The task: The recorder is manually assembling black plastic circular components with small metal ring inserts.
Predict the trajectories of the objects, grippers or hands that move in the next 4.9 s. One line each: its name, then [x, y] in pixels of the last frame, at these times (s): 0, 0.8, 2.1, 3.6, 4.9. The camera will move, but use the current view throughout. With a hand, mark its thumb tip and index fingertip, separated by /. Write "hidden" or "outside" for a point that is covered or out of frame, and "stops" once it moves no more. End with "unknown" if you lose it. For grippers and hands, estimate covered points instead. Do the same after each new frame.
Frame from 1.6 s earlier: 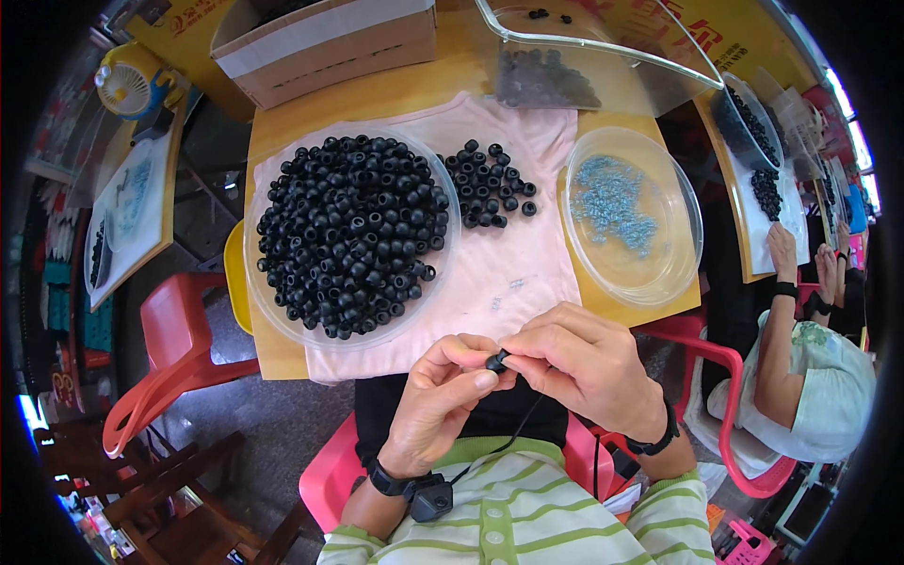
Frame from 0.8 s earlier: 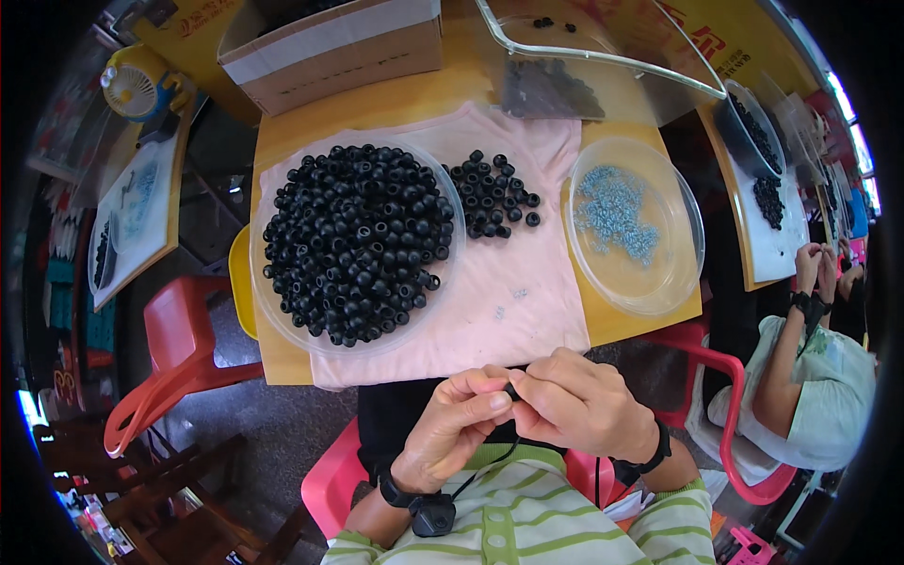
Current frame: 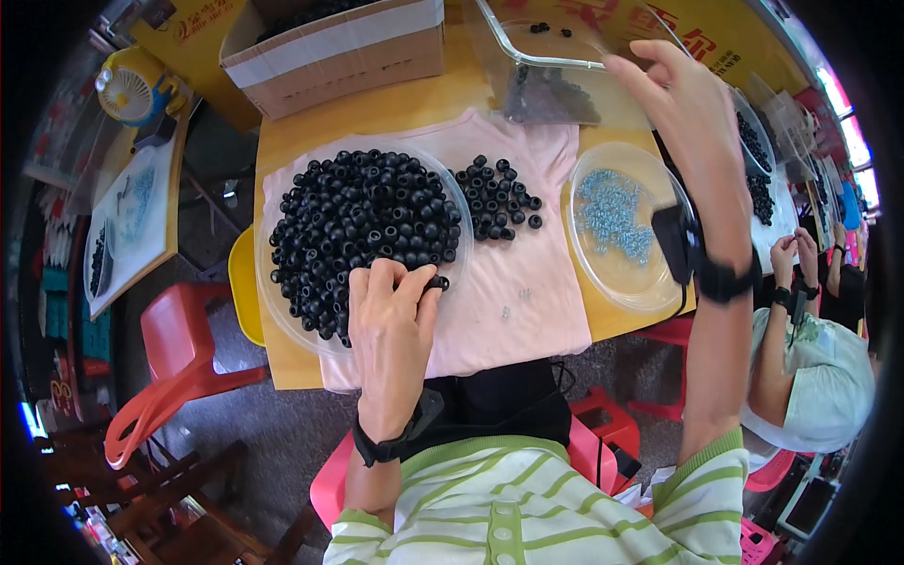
black plastic bead: [441, 282] [447, 344] [486, 366] [451, 384] [458, 389]
left hand: [432, 296]/[428, 272] [437, 359]/[433, 330] [485, 380]/[480, 357] [447, 393]/[441, 376] [454, 398]/[449, 381]
right hand: [622, 70]/[637, 55] [523, 331]/[518, 317] [504, 359]/[496, 357] [426, 318]/[421, 311] [428, 301]/[428, 293]

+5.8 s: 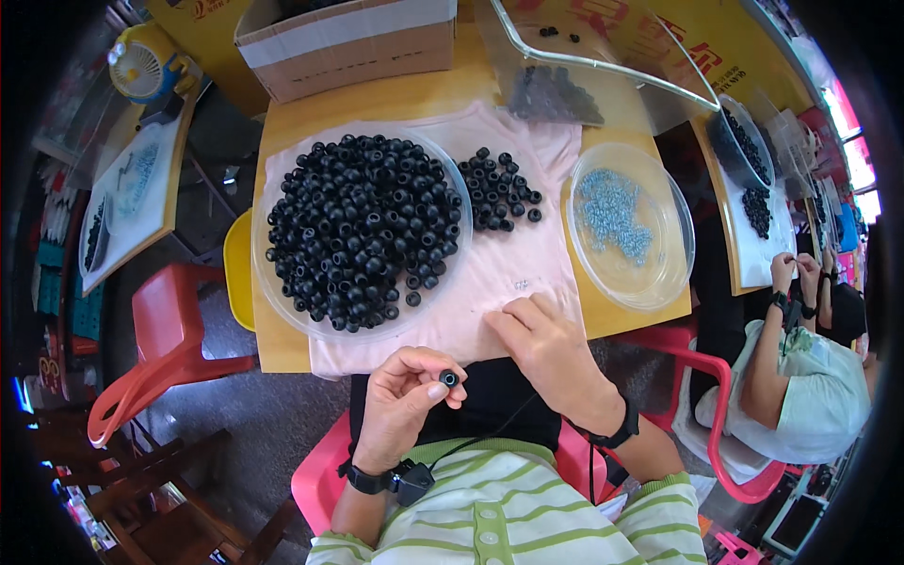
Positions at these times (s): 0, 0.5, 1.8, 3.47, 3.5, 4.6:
black plastic bead: [449, 379] [490, 361] [516, 368] hidden hidden hidden
black plastic bead: [412, 298] [412, 298] [412, 298] [430, 320] [437, 325] [498, 344]
left hand: [440, 385]/[440, 368] [481, 372]/[479, 351] [500, 377]/[504, 360] [432, 330]/[417, 312] [439, 337]/[422, 318] [487, 353]/[491, 332]
right hand: [507, 342]/[500, 326] [524, 351]/[518, 332] [521, 372]/[523, 350] [531, 305]/[528, 286] [532, 307]/[530, 288] [510, 360]/[505, 335]

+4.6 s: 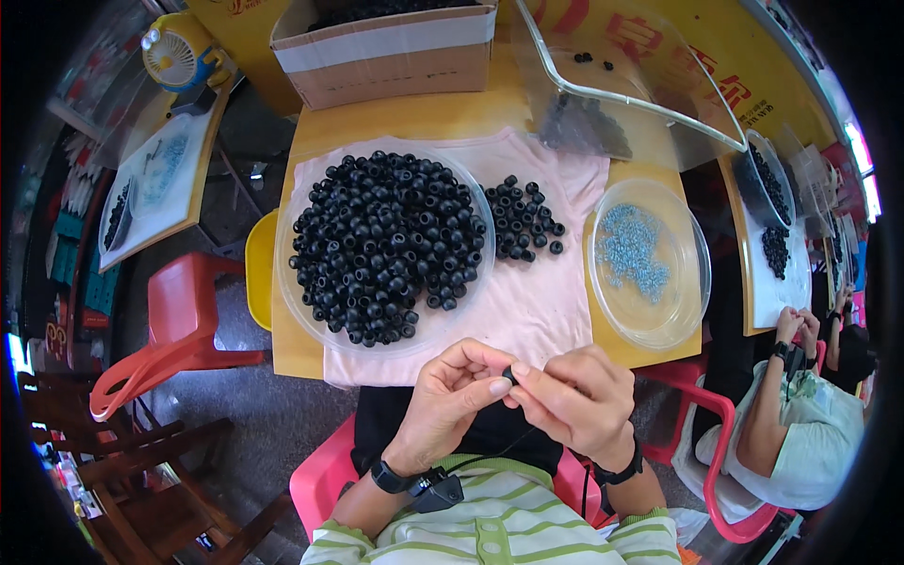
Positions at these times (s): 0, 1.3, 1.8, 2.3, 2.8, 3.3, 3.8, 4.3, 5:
black plastic bead: [510, 374] [461, 424] [457, 427] [465, 427] [482, 420] [491, 423] [490, 410] [514, 390] [521, 389]
small black plastic plug: hidden hidden hidden hidden [528, 334] [526, 325] [599, 324] [550, 376] [531, 384]
left hand: [499, 381]/[504, 361] [454, 431]/[456, 409] [445, 434]/[449, 411] [456, 434]/[456, 413] [473, 426]/[472, 407] [483, 428]/[482, 410] [483, 416]/[487, 396] [507, 401]/[506, 378] [505, 395]/[510, 387]
right hand: [520, 390]/[518, 367] [457, 288]/[459, 283] [441, 293]/[445, 281] [439, 284]/[440, 271] [535, 343]/[540, 333] [534, 335]/[539, 322] [605, 335]/[616, 327] [557, 383]/[561, 367] [535, 394]/[540, 372]

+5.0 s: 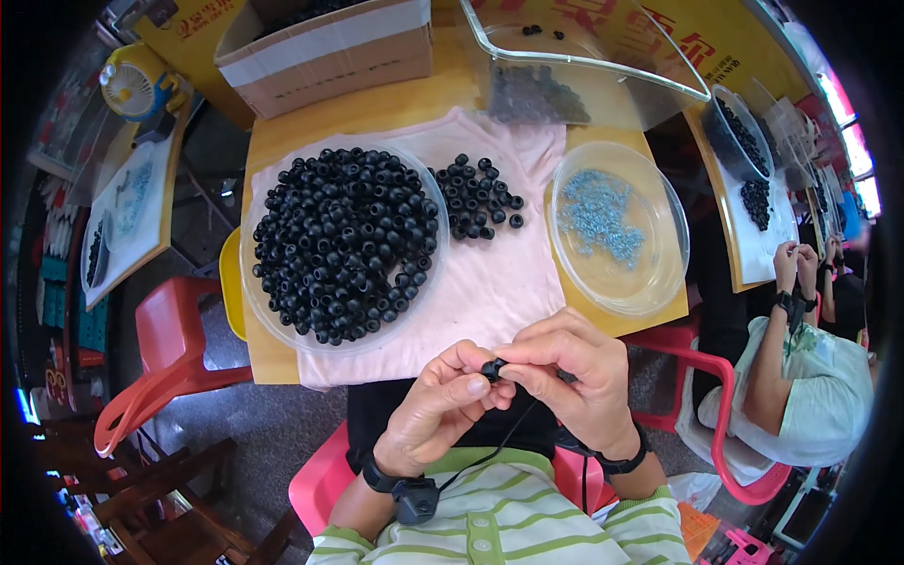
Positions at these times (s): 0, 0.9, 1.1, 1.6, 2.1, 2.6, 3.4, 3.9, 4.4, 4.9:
black plastic bead: [490, 370] [578, 75] hidden hidden hidden hidden hidden hidden hidden hidden
black plastic bead: hidden hidden hidden hidden [494, 364] [498, 344] hidden hidden hidden [473, 345]
small metal spring: hidden hidden hidden hidden hidden [559, 294] hidden hidden [499, 318] [513, 323]
left hand: [475, 378]/[480, 369] [390, 299]/[387, 275] [403, 290]/[396, 275] [398, 290]/[390, 274] [490, 378]/[491, 352] [495, 355]/[503, 325] [484, 347]/[492, 322] [487, 342]/[489, 323] [481, 330]/[478, 314] [481, 361]/[470, 330]
right hand: [505, 373]/[506, 349] [578, 106]/[592, 76] [584, 34]/[602, 35] [630, 243]/[634, 222] [588, 259]/[594, 253] [564, 302]/[570, 292] [507, 332]/[495, 330] [506, 331]/[502, 336] [515, 329]/[515, 313] [527, 333]/[527, 325]

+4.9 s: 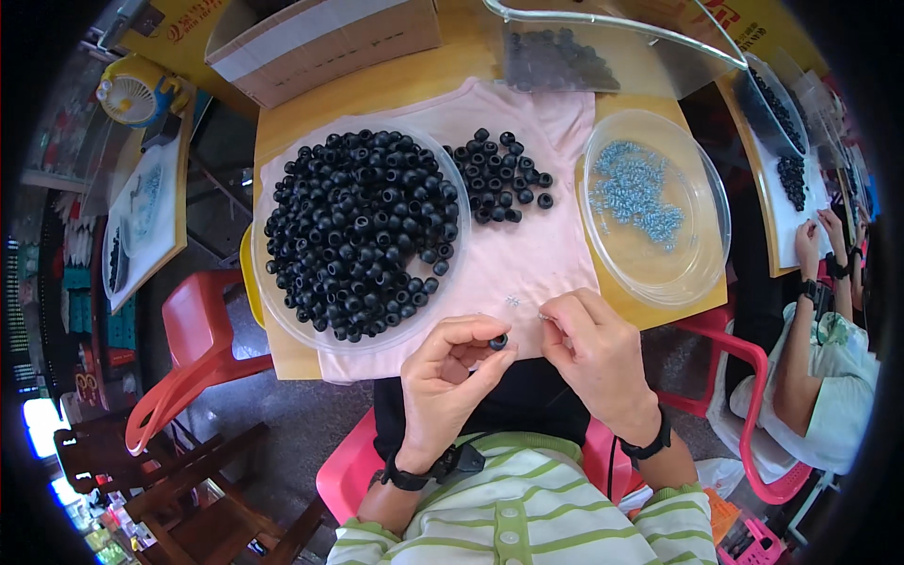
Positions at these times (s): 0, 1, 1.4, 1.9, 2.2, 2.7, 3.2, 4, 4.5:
black plastic bead: [497, 342] [502, 369] [474, 360] [439, 388] [433, 385] [449, 385] [458, 384] [479, 373] [512, 370]
small metal spring: [541, 315] [514, 377] hidden hidden hidden hidden hidden hidden hidden
left hand: [506, 358]/[494, 326] [494, 382]/[497, 352] [467, 367]/[475, 345] [427, 395]/[436, 378] [422, 396]/[430, 377] [441, 394]/[448, 378] [449, 394]/[456, 374] [472, 375]/[475, 362] [504, 386]/[502, 361]
right hand: [556, 325]/[556, 318] [526, 381]/[523, 366] [508, 379]/[477, 355] [446, 252]/[441, 247] [443, 255]/[442, 246] [438, 253]/[438, 249] [554, 285]/[550, 275] [556, 296]/[556, 283] [533, 369]/[538, 353]

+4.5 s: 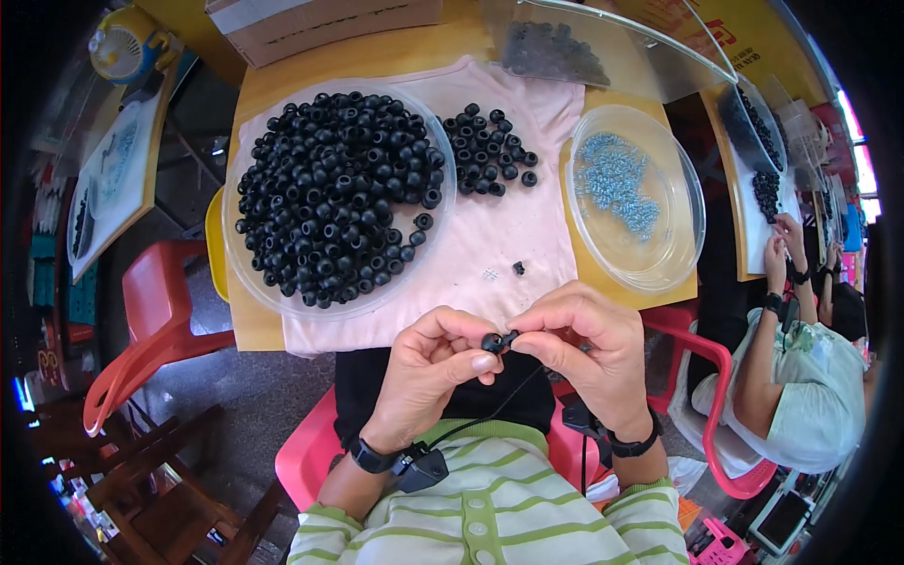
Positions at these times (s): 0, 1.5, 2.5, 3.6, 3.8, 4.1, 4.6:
black plastic bead: [417, 237] [417, 237] [417, 237] [419, 235] [413, 234] [409, 309] [451, 322]
small black plastic plug: [510, 336] [487, 325] hidden hidden hidden hidden hidden
small metal spring: [489, 274] [489, 274] [489, 274] [489, 274] [489, 274] [489, 293] [488, 338]
left hand: [483, 359]/[482, 334] [467, 347]/[463, 330] [475, 368]/[473, 348] [416, 249]/[408, 231] [404, 251]/[397, 236] [398, 325]/[392, 302] [436, 331]/[447, 304]
right hand: [517, 342]/[522, 325] [499, 340]/[491, 304] [503, 359]/[503, 335] [605, 230]/[611, 215] [525, 297]/[530, 282] [498, 289]/[493, 274] [500, 349]/[509, 331]

